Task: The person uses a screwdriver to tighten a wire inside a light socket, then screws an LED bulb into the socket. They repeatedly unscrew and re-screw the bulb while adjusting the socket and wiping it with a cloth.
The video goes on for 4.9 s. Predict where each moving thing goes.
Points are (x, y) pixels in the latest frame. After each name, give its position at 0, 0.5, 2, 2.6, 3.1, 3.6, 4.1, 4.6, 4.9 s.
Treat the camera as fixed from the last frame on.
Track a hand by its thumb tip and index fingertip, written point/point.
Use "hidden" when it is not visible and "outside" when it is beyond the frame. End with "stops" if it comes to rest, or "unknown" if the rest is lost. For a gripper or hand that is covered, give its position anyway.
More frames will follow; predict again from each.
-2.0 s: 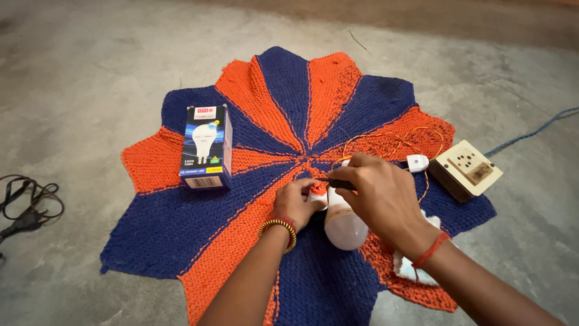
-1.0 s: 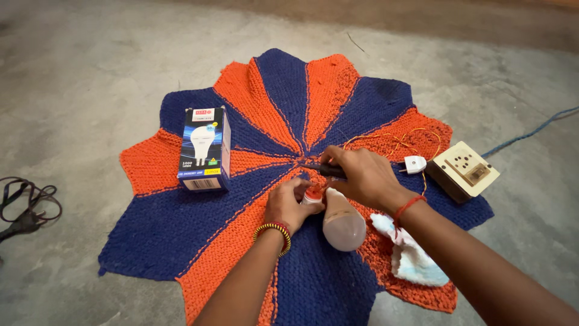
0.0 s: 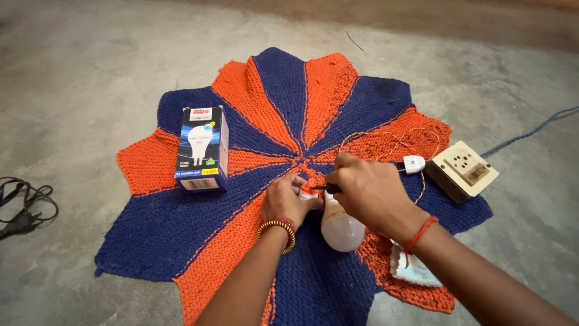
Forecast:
black-handled screwdriver: (337, 188) (336, 190) (343, 189) (342, 189) (345, 191) (346, 188) stops
right hand: (335, 194)/(330, 187) (326, 200)/(331, 187) (330, 192)/(337, 185) (327, 188)/(332, 185) (336, 198)/(338, 183) (336, 196)/(342, 182) (332, 186)/(340, 184) (334, 190)/(339, 183) (333, 182)/(337, 179)

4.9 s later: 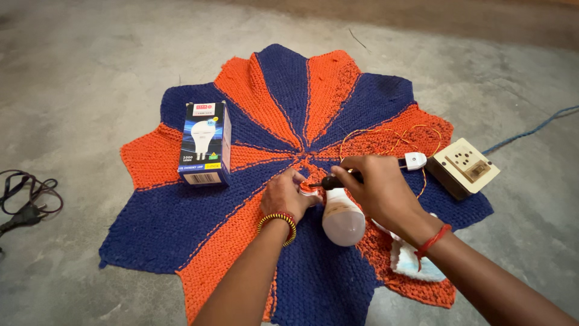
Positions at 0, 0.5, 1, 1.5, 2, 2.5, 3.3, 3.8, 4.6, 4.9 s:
black-handled screwdriver: (348, 178) (351, 174) (408, 195) (397, 195) (380, 216) (410, 211) (382, 243) stops
white and orange light socket: (309, 190) (309, 189) (310, 179) (312, 184) (307, 185) (309, 181) (319, 185) (325, 182) (320, 178) (319, 179)
left hand: (321, 201)/(301, 184) (319, 201)/(300, 181) (319, 182)/(309, 175) (320, 195)/(309, 175) (319, 195)/(301, 179) (319, 194)/(308, 174) (330, 199)/(319, 177) (337, 191)/(325, 175) (331, 190)/(316, 167) (329, 191)/(320, 169)
right hand: (334, 176)/(338, 173) (337, 169)/(347, 172) (419, 181)/(417, 196) (407, 182)/(400, 197) (376, 197)/(383, 201) (413, 192)/(419, 203) (332, 187)/(339, 190) (334, 189)/(338, 186) (375, 201)/(395, 186) (399, 223)/(395, 211)

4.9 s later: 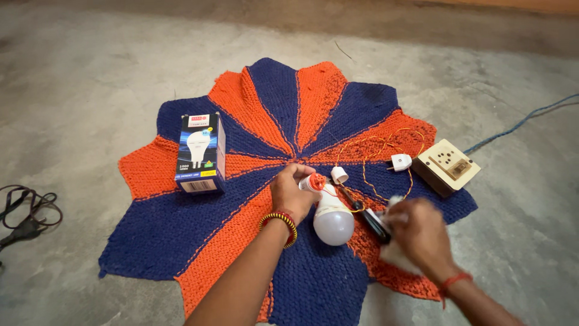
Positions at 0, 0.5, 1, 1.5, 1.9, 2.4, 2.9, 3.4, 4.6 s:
white patterned cloth: (400, 237) (329, 193) (337, 197) (339, 202) (350, 201) (349, 206) (340, 204) (344, 213) (345, 205)
left hand: (322, 194)/(312, 174) (324, 195)/(311, 174) (330, 194)/(318, 175) (333, 193)/(319, 175) (328, 198)/(321, 175) (326, 198)/(323, 178) (327, 192)/(323, 173) (328, 196)/(324, 176) (332, 197)/(321, 178)
right hand: (390, 221)/(386, 209) (322, 184)/(321, 165) (330, 170)/(335, 164) (326, 179)/(326, 166) (340, 175)/(339, 163) (334, 187)/(333, 174) (335, 180)/(335, 167) (334, 192)/(331, 177) (329, 184)/(331, 173)

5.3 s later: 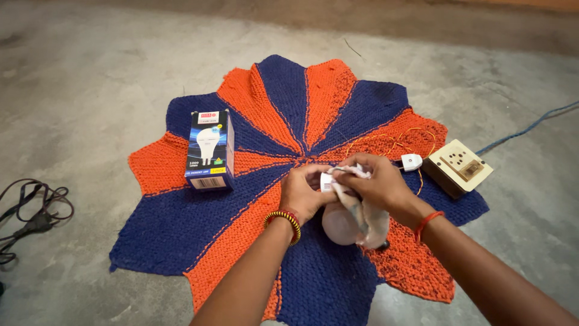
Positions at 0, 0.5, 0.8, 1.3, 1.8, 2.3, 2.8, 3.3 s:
white patterned cloth: (364, 208) (358, 205) (356, 210) (364, 199) (344, 201) (347, 212) (347, 217) (343, 215)
left hand: (341, 190)/(333, 170) (341, 190)/(334, 165) (340, 193)/(327, 170) (339, 196)/(325, 181) (325, 168)/(332, 178) (329, 175)/(337, 179) (325, 170)/(338, 175) (328, 175)/(334, 174)
right hand: (335, 177)/(336, 172) (337, 177)/(343, 171) (334, 177)/(340, 171) (352, 174)/(345, 163) (342, 186)/(342, 166) (348, 188)/(340, 171) (352, 188)/(348, 171) (345, 191)/(337, 172)

